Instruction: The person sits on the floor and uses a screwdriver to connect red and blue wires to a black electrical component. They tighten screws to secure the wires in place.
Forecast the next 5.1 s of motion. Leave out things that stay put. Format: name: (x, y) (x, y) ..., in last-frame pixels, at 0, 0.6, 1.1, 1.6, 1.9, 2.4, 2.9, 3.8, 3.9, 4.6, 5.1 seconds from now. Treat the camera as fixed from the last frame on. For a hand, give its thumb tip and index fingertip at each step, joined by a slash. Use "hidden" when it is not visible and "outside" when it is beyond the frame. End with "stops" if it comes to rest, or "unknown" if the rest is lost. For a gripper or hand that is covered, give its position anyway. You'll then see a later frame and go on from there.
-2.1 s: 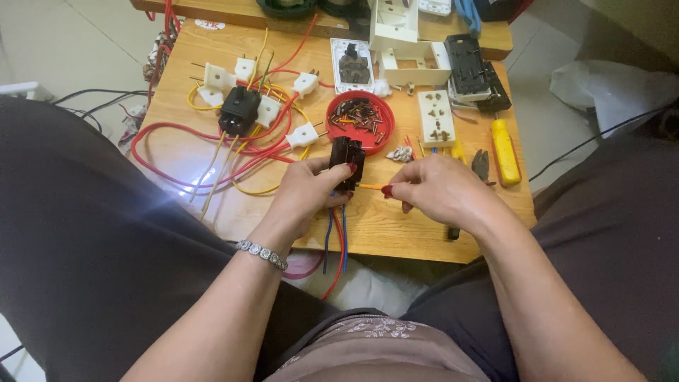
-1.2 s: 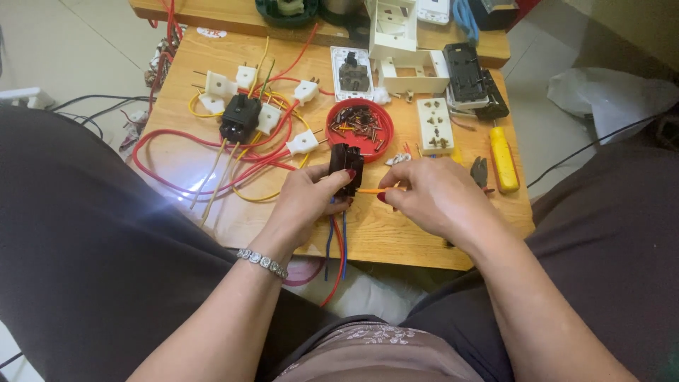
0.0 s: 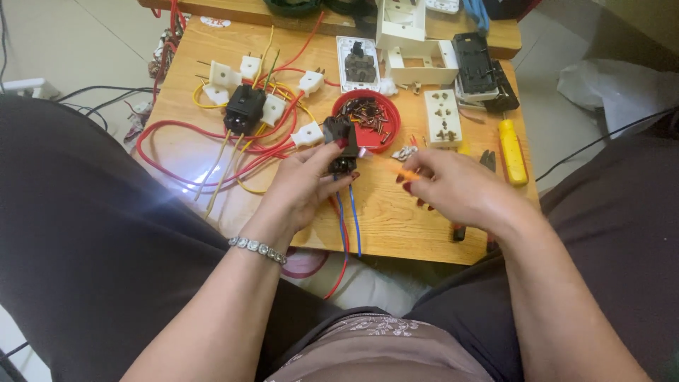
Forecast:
black electrical component with blue wires: (341, 145) (338, 137) (338, 132) (334, 130) (334, 133) (331, 142) (338, 150) (338, 151) (338, 153) (329, 145) (335, 150)
orange tester screwdriver: (399, 170) (383, 169) (380, 165) (374, 168) (370, 171) (395, 172) (379, 175) (367, 178) (366, 180) (371, 182) (355, 194)
left hand: (345, 143)/(342, 147) (339, 129)/(341, 140) (341, 133)/(338, 132) (344, 133)/(340, 131) (344, 139)/(338, 134) (344, 150)/(332, 143) (348, 164)/(338, 153) (347, 166)/(329, 152) (346, 171)/(329, 155) (339, 167)/(322, 147) (343, 175)/(325, 148)
right hand: (416, 187)/(406, 182) (366, 194)/(368, 195) (361, 191)/(364, 190) (357, 194)/(357, 194) (354, 196)/(355, 197) (415, 193)/(400, 164) (389, 185)/(389, 182) (384, 185)/(380, 183) (384, 186)/(377, 187) (378, 192)/(372, 181) (366, 201)/(357, 202)

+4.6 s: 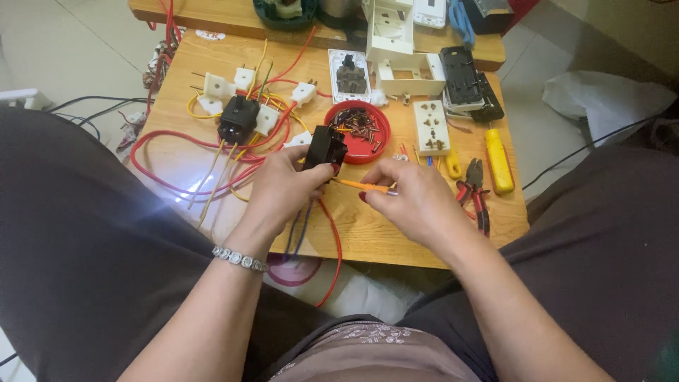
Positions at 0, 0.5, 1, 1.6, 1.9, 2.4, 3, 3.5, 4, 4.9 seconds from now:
black electrical component with blue wires: (325, 151) (330, 156) (326, 153) (338, 153) (338, 154) (342, 154) (348, 155) (344, 159) stops
orange tester screwdriver: (366, 187) (351, 199) (359, 200) (367, 205) (357, 195) (361, 195) (371, 201) (361, 206) (365, 218) (369, 215)
left hand: (335, 173)/(318, 154) (338, 181)/(321, 154) (335, 178)/(316, 152) (345, 179)/(330, 148) (348, 180)/(331, 149) (352, 179)/(334, 151) (348, 180)/(340, 148) (343, 186)/(339, 151) stops
right hand: (373, 197)/(367, 186) (361, 205)/(353, 206) (358, 210)/(354, 200) (366, 200)/(357, 205) (367, 201)/(358, 206) (370, 196)/(365, 206) (377, 212)/(366, 201) (373, 212)/(359, 209) (366, 204)/(353, 213) (372, 207)/(354, 210)

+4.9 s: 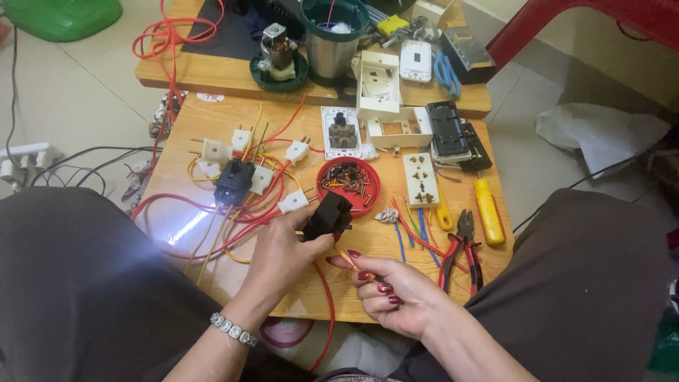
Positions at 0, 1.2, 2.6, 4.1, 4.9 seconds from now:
black electrical component with blue wires: (328, 218) (286, 187) (294, 189) (300, 188) (301, 186)
orange tester screwdriver: (354, 266) (363, 222) (344, 225) (333, 221) (334, 218)
left hand: (328, 243)/(324, 208) (291, 183)/(291, 187) (304, 193)/(296, 185) (311, 198)/(301, 188) (312, 196)/(304, 187)
right hand: (357, 259)/(340, 261) (336, 237)/(347, 241) (350, 236)/(340, 220) (345, 229)/(335, 225) (352, 227)/(345, 224)

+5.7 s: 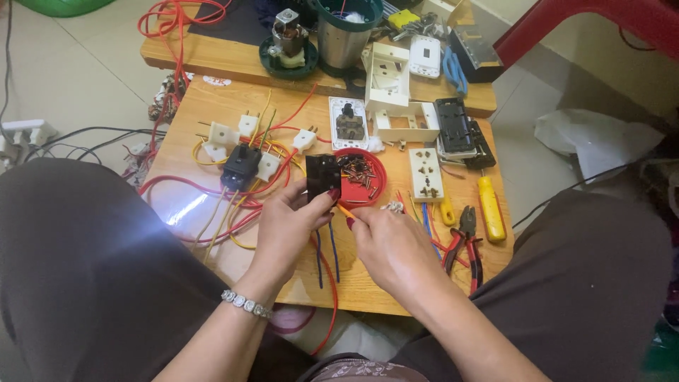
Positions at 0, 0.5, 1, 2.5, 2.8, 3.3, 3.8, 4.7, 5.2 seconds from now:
black electrical component with blue wires: (323, 179) (332, 184) (311, 176) (332, 189) (329, 183) (314, 173) (315, 167) (322, 192) (348, 210)
orange tester screwdriver: (347, 213) (354, 220) (351, 216) (354, 223) (365, 234) (369, 206) (362, 207) (368, 206) (383, 198)
left hand: (337, 197)/(320, 180) (339, 205)/(324, 185) (323, 183)/(316, 178) (341, 213)/(327, 196) (342, 197)/(331, 189) (319, 172)/(317, 183) (322, 169)/(323, 183) (323, 191)/(325, 197) (349, 213)/(353, 214)
right hand: (358, 221)/(349, 221) (362, 223)/(348, 230) (368, 232)/(355, 221) (362, 232)/(353, 227) (362, 230)/(354, 231) (343, 221)/(346, 220) (337, 221)/(340, 218) (352, 210)/(349, 226) (382, 188)/(368, 199)

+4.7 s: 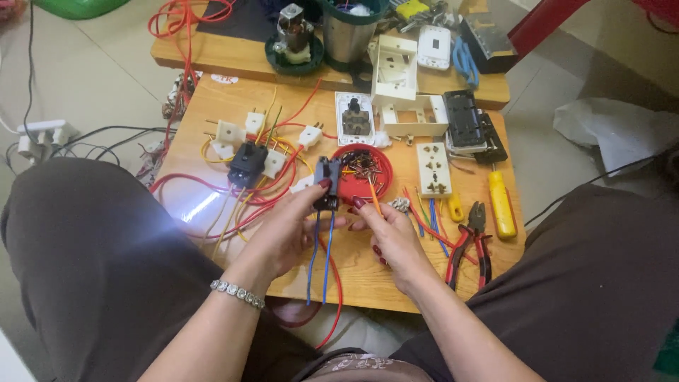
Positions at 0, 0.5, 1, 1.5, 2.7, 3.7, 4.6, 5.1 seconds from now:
black electrical component with blue wires: (327, 184) (354, 202) (356, 205) (381, 175) (317, 165) (328, 169) (331, 175) (327, 175)
orange tester screwdriver: (375, 198) (390, 189) (388, 178) (415, 202) (353, 201) (353, 206) (352, 213) (359, 211)
left hand: (328, 182)/(331, 189) (354, 205)/(359, 207) (347, 207)/(345, 196) (338, 179)/(341, 170) (315, 170)/(307, 153) (312, 170)/(313, 155) (317, 175)/(322, 162) (309, 174)/(317, 170)
right hand: (358, 202)/(355, 218) (388, 179)/(375, 191) (377, 184)/(377, 198) (410, 172)/(406, 174) (372, 217)/(357, 202) (369, 216)/(358, 209) (363, 221)/(351, 208) (364, 219)/(353, 205)

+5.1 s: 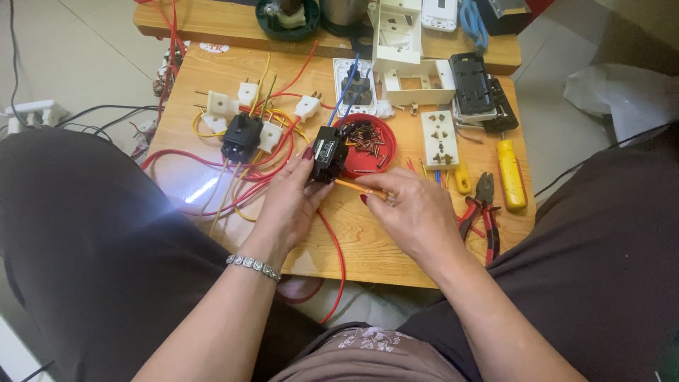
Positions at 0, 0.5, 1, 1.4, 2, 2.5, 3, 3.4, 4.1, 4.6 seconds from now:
black electrical component with blue wires: (329, 154) (327, 149) (328, 157) (329, 157) (327, 153) (331, 152) (332, 154) (330, 153) (330, 154) (316, 138)
orange tester screwdriver: (364, 190) (365, 186) (366, 193) (367, 193) (355, 184) (356, 189) (353, 188) (351, 190) (359, 193) (430, 180)
left hand: (311, 153)/(319, 149) (308, 151)/(317, 147) (314, 158)/(318, 151) (312, 157)/(317, 148) (303, 148)/(316, 151) (314, 148)/(319, 140) (318, 156)/(317, 141) (316, 157)/(314, 139) (316, 156)/(316, 139) (293, 141)/(305, 138)
right hand: (370, 199)/(358, 184) (367, 196)/(358, 182) (370, 207)/(357, 191) (372, 203)/(359, 190) (370, 195)/(356, 181) (375, 193)/(364, 200) (370, 198)/(359, 189) (367, 200)/(355, 193) (369, 208)/(362, 193) (424, 197)/(431, 189)

